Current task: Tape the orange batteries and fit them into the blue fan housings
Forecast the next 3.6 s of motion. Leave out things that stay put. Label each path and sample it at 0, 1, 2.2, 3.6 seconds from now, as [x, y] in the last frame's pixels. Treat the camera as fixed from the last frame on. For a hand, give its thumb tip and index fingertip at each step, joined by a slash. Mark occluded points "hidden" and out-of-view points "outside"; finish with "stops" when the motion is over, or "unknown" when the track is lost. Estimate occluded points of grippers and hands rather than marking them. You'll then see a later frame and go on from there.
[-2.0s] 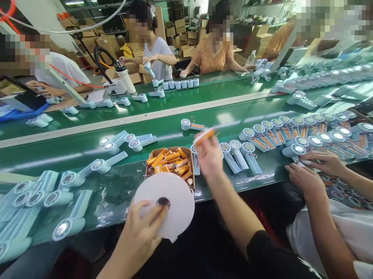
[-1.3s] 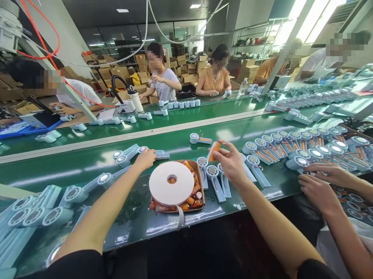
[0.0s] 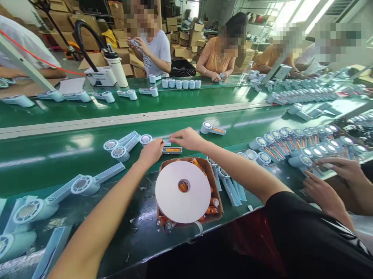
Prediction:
white tape roll: [183, 190] [145, 199] [173, 197] [167, 207]
orange battery: hidden [216, 159] [297, 145] [198, 131]
blue fan housing: [165, 150] [189, 143] stops
left hand: [161, 141]/[162, 144] [144, 227]/[145, 205] [170, 228]/[183, 203] unknown
right hand: [171, 143]/[170, 146] [210, 159]/[207, 142] [271, 148]/[270, 148] [194, 136]/[191, 136]

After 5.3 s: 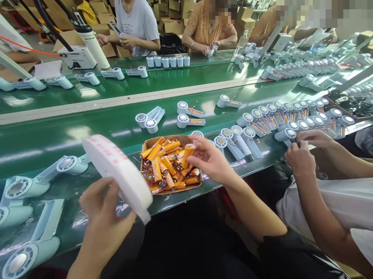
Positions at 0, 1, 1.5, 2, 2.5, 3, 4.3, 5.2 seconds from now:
white tape roll: [118, 177] [135, 168] [166, 162] [171, 176] [164, 166] stops
orange battery: [188, 156] [216, 151] [237, 129] [261, 113] [231, 124] [202, 102] [199, 115] [203, 113]
blue fan housing: [154, 122] [154, 122] [154, 122] [154, 122] [175, 110] [180, 116] [191, 115] [199, 110]
left hand: [131, 198]/[125, 178] [146, 194]/[150, 175] [174, 185]/[172, 164] [166, 197]/[176, 178] [177, 121]/[170, 118] [171, 129]/[176, 127] [184, 123]/[185, 125] [193, 124]/[194, 118]
right hand: [180, 162]/[178, 143] [187, 165]/[186, 150] [238, 126]/[235, 120] [254, 112]/[252, 107] [229, 135]/[234, 122] [199, 113]/[204, 104] [196, 121]/[192, 120] [196, 119]/[194, 120]

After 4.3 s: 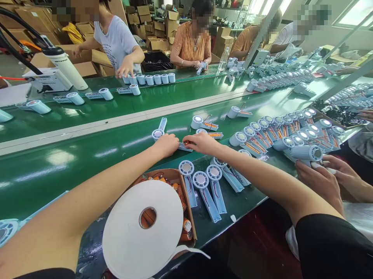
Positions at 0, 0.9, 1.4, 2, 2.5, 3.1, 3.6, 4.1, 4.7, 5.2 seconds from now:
white tape roll: [144, 226] [144, 226] [125, 224] [58, 251] outside outside outside outside [144, 210] [150, 216]
orange battery: [188, 144] [208, 136] [223, 130] stops
orange battery: hidden hidden hidden hidden [163, 205] [158, 207] [133, 215] [132, 240] [300, 155] [248, 197]
blue fan housing: [178, 146] [184, 141] [216, 131] stops
blue fan housing: [160, 130] [160, 130] [160, 130] [160, 130] [160, 130] [160, 130] [160, 130] [160, 130] [160, 130] [197, 118]
left hand: [173, 148]/[175, 149] [181, 154]/[182, 145] [119, 266]/[128, 229] outside/[62, 248] outside outside outside outside [143, 274]/[150, 229] [194, 129]/[194, 120]
right hand: [186, 145]/[181, 143] [186, 141]/[184, 141] [167, 247]/[179, 232] [148, 264]/[148, 251] [150, 220]/[148, 206] [156, 231]/[158, 216] [119, 255]/[124, 220] outside/[139, 244] [331, 165]/[321, 151] [254, 196]/[252, 186]

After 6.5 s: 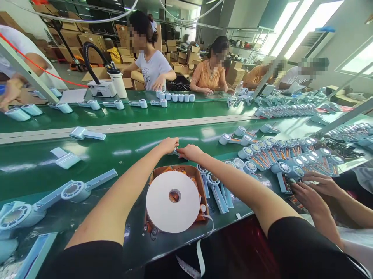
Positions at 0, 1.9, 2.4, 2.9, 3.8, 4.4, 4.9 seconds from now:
white tape roll: [173, 200] hidden [136, 212] [145, 214] [152, 213] [182, 221] [168, 203]
orange battery: [182, 153] [216, 150] stops
orange battery: hidden hidden hidden [200, 191] [270, 278] [232, 217] [263, 192]
blue fan housing: [176, 151] [210, 147] stops
right hand: [179, 158]/[179, 155] [188, 226]/[179, 223] [193, 196]/[185, 193] [187, 179]/[183, 178] [191, 217]/[184, 200] [215, 200]/[216, 189] [251, 186]/[253, 180]

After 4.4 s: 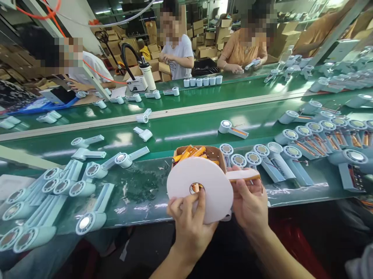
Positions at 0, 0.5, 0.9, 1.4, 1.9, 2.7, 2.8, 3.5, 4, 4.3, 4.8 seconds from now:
white tape roll: [199, 190] [187, 173] [187, 173] [187, 173] [187, 173] [187, 173] [187, 173] [169, 169] [170, 171] [176, 175] [167, 167]
orange battery: [245, 177] [298, 171] [246, 145] [193, 119] [193, 131] hidden hidden [229, 128] stops
orange battery: hidden hidden hidden hidden hidden hidden hidden [205, 160] [219, 152] [216, 163] [201, 173]
blue fan housing: [143, 133] [143, 133] [164, 125] [184, 136] [187, 135] [190, 133] [188, 133] [222, 126] stops
left hand: [215, 209]/[204, 191] [165, 132]/[163, 135] [167, 133]/[162, 128] [178, 140]/[184, 142] [190, 135]/[188, 134] [193, 130]/[190, 129] [194, 129]/[190, 128] [167, 193]/[168, 168] [168, 190]/[171, 174] [173, 195]/[177, 178] [172, 186]/[169, 171]
right hand: [235, 175]/[238, 167] [284, 166]/[290, 162] unknown

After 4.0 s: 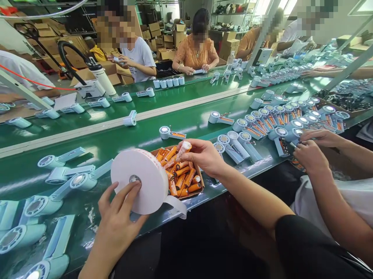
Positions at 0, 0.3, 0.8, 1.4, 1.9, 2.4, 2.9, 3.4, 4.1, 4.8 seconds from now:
white tape roll: [139, 181] [146, 183] [135, 178] [134, 172] [160, 160] [193, 185] [162, 175] stops
orange battery: [184, 150] [181, 161] [173, 174] [186, 162] [222, 132] [232, 143] [240, 152] [236, 152] [165, 136] [175, 136]
blue fan housing: [131, 119] [131, 119] [131, 119] [131, 119] [131, 119] [131, 119] [131, 119] [139, 112] [158, 138] [167, 135]
left hand: [143, 202]/[141, 184] [149, 205]/[149, 186] [146, 196]/[139, 182] [158, 187]/[148, 171] [178, 177]/[165, 163] [188, 203]/[190, 183] [155, 124]/[153, 123] [145, 127]/[142, 120] [162, 136]/[160, 139] [164, 168]/[168, 153]
right hand: [181, 160]/[179, 151] [182, 176]/[188, 174] [174, 207]/[172, 195] [181, 165]/[183, 154] [218, 132]/[226, 125] unknown

